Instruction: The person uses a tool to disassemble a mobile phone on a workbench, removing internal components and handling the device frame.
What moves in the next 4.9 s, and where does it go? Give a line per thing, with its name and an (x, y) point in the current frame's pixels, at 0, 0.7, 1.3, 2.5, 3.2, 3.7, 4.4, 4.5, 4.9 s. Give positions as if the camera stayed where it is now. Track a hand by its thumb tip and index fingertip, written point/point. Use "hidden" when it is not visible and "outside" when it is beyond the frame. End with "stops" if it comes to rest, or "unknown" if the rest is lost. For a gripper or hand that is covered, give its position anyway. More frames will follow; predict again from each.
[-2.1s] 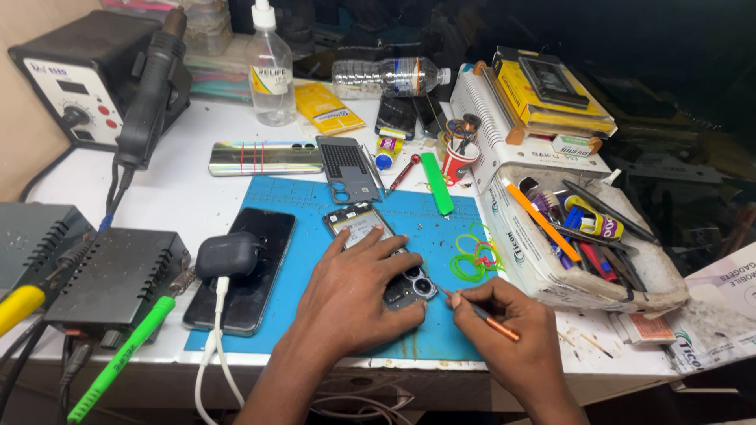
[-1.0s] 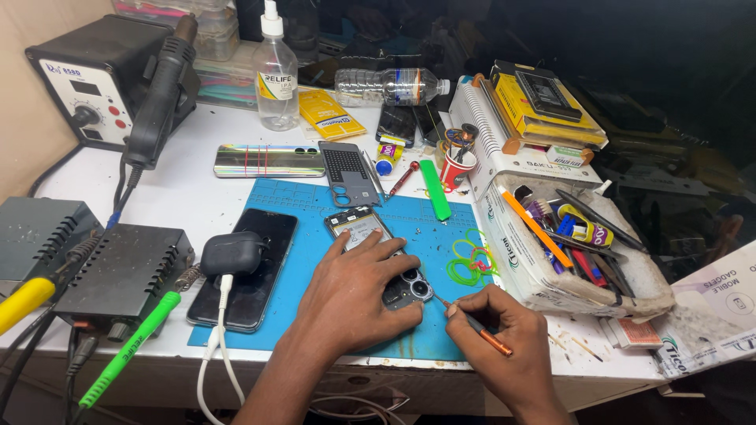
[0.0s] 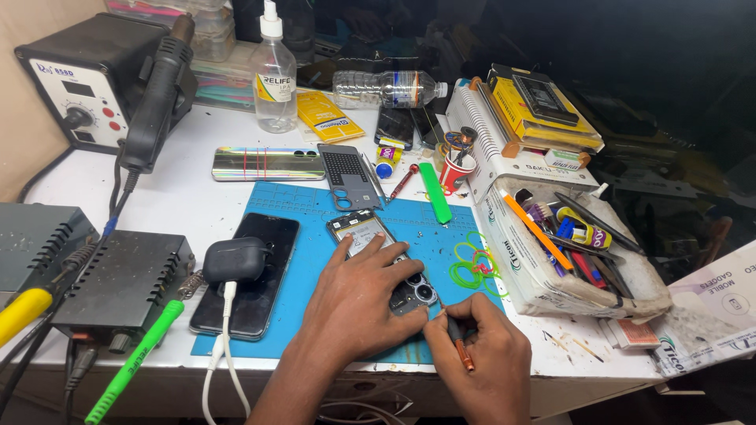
copper-handled precision knife: (456, 335) (461, 339) (476, 315) (483, 316) (479, 314) (476, 313) (481, 322) (480, 321) (479, 327)
left hand: (419, 313)/(418, 267) (414, 311)/(410, 266) (416, 317)/(414, 271) (422, 315)/(421, 262) (422, 316)/(421, 263) (421, 317)/(421, 265) (410, 327)/(420, 279) (412, 325)/(419, 279) (420, 322)/(415, 288)
right hand: (438, 317)/(452, 316) (440, 325)/(451, 315) (448, 308)/(449, 302) (457, 304)/(457, 307) (454, 303)/(455, 307) (455, 304)/(454, 306) (457, 314)/(461, 311) (455, 313)/(459, 309) (455, 320)/(459, 320)

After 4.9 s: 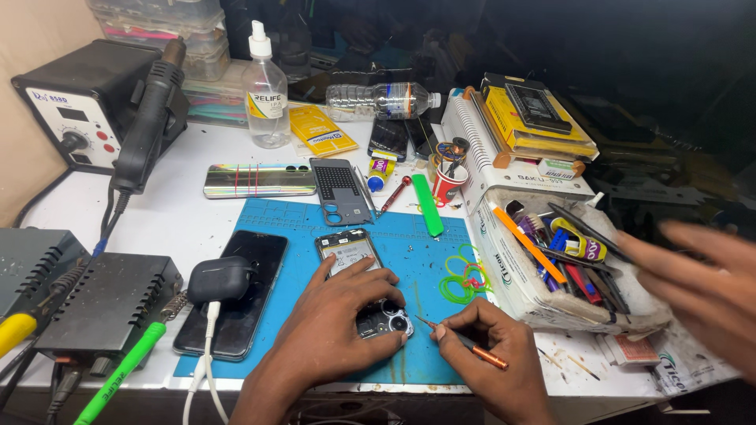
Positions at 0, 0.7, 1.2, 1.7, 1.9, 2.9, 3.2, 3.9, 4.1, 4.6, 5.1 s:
copper-handled precision knife: (465, 342) (448, 344) (449, 350) (446, 346) (448, 350) (450, 344) (449, 344) (441, 339) (440, 339) (439, 347) (449, 350)
left hand: (401, 340)/(398, 304) (398, 341)/(393, 303) (396, 342)/(393, 303) (395, 341)/(391, 306) (397, 343)/(393, 304) (396, 345)/(385, 286) (396, 345)/(383, 286) (391, 345)/(381, 290) (393, 345)/(382, 287) (395, 344)/(383, 287) (400, 337)/(392, 291)
right hand: (441, 336)/(445, 335) (425, 334)/(430, 337) (424, 336)/(429, 337) (421, 331)/(429, 334) (422, 332)/(434, 335) (425, 330)/(431, 325) (424, 331)/(432, 327) (418, 329)/(424, 329) (418, 328)/(425, 328) (416, 332)/(426, 330) (425, 336)/(429, 334)

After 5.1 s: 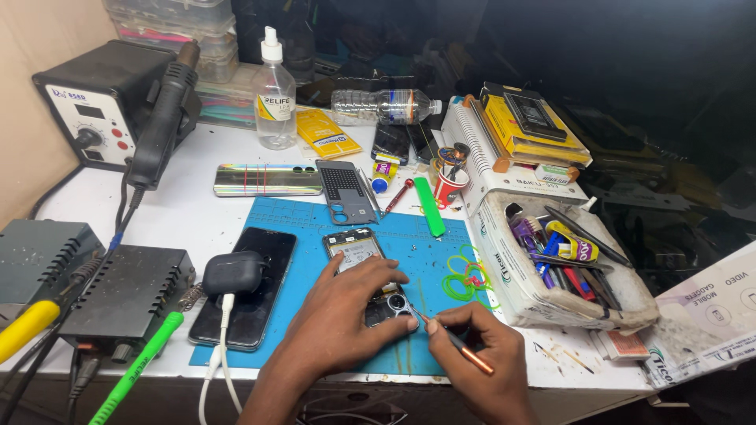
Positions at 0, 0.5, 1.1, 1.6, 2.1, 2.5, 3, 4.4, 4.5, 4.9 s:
copper-handled precision knife: (455, 341) (473, 338) (488, 328) (447, 327) (442, 318) (442, 318) (445, 323) (440, 313) (445, 319) (445, 320)
opened phone with exposed internals: (367, 284) (372, 285) (384, 289) (371, 277) (369, 280) stops
left hand: (410, 327)/(401, 285) (390, 302)/(388, 305) (383, 264)/(383, 242) (379, 296)/(380, 266) stops
right hand: (432, 328)/(435, 327) (451, 328)/(452, 329) (470, 313)/(469, 314) (425, 316)/(432, 311) (422, 306)/(423, 310) stops

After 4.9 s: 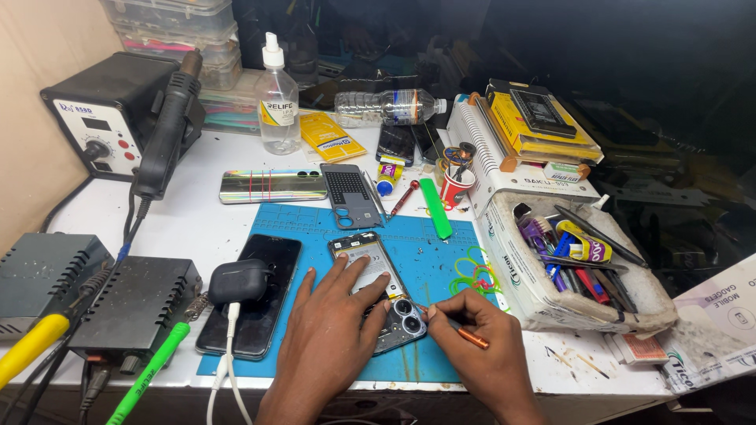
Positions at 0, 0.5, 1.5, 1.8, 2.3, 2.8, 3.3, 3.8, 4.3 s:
copper-handled precision knife: (454, 326) (453, 324) (448, 329) (454, 324) (491, 317) (501, 311) (448, 326) (438, 307) (441, 313)
opened phone with exposed internals: (374, 292) (374, 292) (375, 293) (374, 293) (395, 293) (395, 293) (375, 284) (372, 277) (369, 280)
left hand: (386, 307)/(387, 274) (386, 307)/(387, 275) (386, 308)/(387, 275) (386, 308)/(383, 275) (426, 277)/(424, 282) (440, 213)/(418, 226) (380, 216)/(358, 224) (387, 235)/(360, 230) (386, 234)/(360, 230)
right hand: (432, 313)/(434, 317) (434, 311)/(434, 315) (428, 315)/(433, 311) (435, 315)/(439, 317) (482, 303)/(476, 305) (496, 294)/(488, 291) (425, 316)/(434, 309) (419, 299)/(429, 302) (422, 304)/(427, 309)

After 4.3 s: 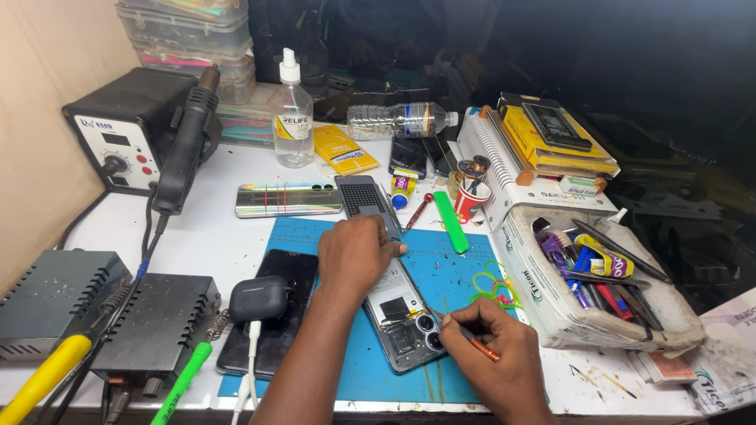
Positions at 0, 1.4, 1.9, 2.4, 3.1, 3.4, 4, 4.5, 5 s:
copper-handled precision knife: (465, 334) (464, 328) (463, 324) (460, 322) (459, 322) (459, 323) (458, 322) (455, 318) (449, 312)
right hand: (446, 324)/(451, 329) (442, 314)/(448, 322) (443, 313)/(446, 320) (440, 310)/(443, 316) (441, 313)/(445, 320) (438, 312)/(444, 321) (439, 310)/(445, 317) (436, 309)/(444, 317) (433, 305)/(441, 312)

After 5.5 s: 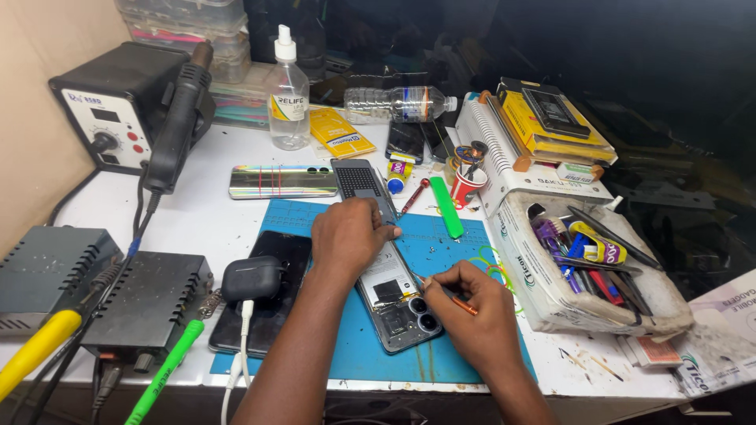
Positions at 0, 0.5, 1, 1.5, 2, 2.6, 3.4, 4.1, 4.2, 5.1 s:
copper-handled precision knife: (445, 293) (446, 292) (461, 303) (460, 304) (461, 306) (458, 306) (446, 292) (447, 286) (450, 291) (449, 292)

